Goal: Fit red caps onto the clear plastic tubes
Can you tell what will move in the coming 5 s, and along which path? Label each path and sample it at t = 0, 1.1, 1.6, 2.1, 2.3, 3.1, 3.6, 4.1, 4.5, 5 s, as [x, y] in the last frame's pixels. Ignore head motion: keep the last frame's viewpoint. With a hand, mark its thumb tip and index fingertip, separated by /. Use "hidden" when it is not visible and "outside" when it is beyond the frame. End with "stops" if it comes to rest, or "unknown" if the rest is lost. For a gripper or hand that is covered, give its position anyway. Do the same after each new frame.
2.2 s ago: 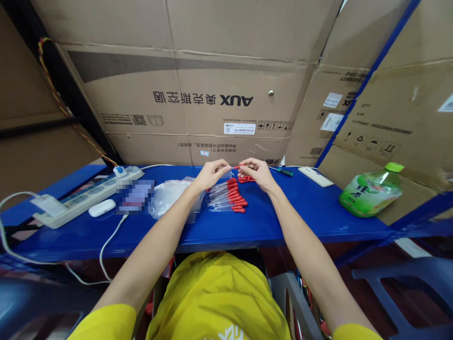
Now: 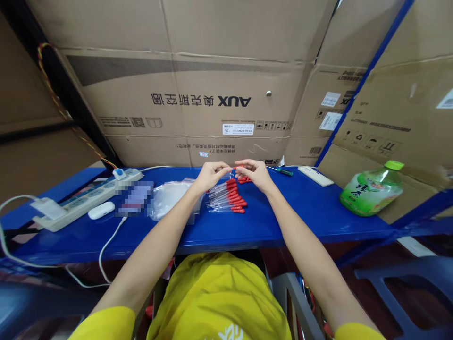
red rubber cap: [239, 168] [237, 170] [238, 170] [242, 172] [241, 169] [226, 166] [222, 165] [220, 168] stops
clear plastic tube: [227, 169] [225, 170] [226, 171] [228, 172] [228, 171] [218, 166] [210, 159] [209, 161] [210, 162] [212, 163]
left hand: [232, 168]/[231, 172] [231, 171]/[227, 180] [231, 172]/[228, 180] [235, 173]/[232, 182] [234, 170]/[233, 179] [229, 165]/[231, 167] [201, 146]/[216, 153] [200, 149]/[203, 165] [203, 149]/[205, 166] [204, 147]/[209, 167]
right hand: [237, 170]/[235, 165] [236, 175]/[236, 171] [235, 175]/[235, 172] [233, 176]/[234, 174] [234, 172]/[235, 170] [232, 170]/[230, 171] [230, 171]/[229, 180] [225, 172]/[226, 179] stops

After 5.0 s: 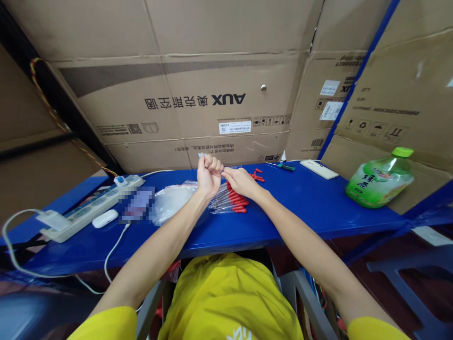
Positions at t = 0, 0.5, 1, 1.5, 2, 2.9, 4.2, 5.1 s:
red rubber cap: [221, 171] [220, 165] [226, 164] [225, 166] [224, 167] [223, 163] [230, 177] [230, 182]
clear plastic tube: [210, 164] [213, 162] [216, 165] [214, 166] [214, 168] [214, 166] [218, 181] [219, 187]
left hand: [200, 149]/[207, 168] [210, 147]/[219, 156] [225, 158]/[227, 161] [228, 164]/[227, 165] [230, 168]/[229, 167] [228, 163]/[228, 162] [230, 178]/[230, 181] [218, 179]/[224, 177]
right hand: [223, 174]/[225, 181] [227, 170]/[229, 177] [234, 167]/[233, 172] [233, 169]/[234, 173] [233, 170]/[234, 176] [232, 169]/[233, 170] [252, 173]/[251, 170] [251, 174]/[247, 172]

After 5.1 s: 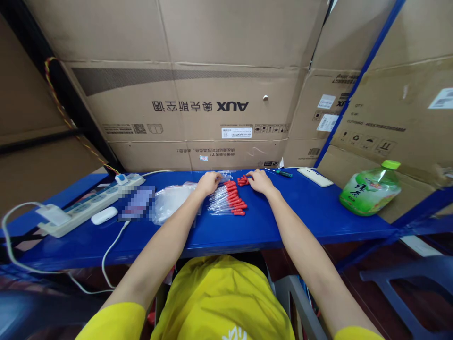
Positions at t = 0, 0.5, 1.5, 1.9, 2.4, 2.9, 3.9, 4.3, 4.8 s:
red rubber cap: [250, 178] [250, 180] [238, 168] [237, 167] [238, 167] [237, 168] stops
left hand: [218, 181]/[223, 180] [220, 184]/[220, 184] [228, 169]/[229, 173] [231, 169]/[227, 177] [232, 169]/[229, 178] [232, 172]/[230, 178] stops
right hand: [249, 178]/[246, 176] [249, 181]/[249, 179] [237, 171]/[236, 168] [235, 169]/[235, 168] [234, 169]/[235, 168] [233, 172]/[234, 169] [233, 171]/[238, 171] stops

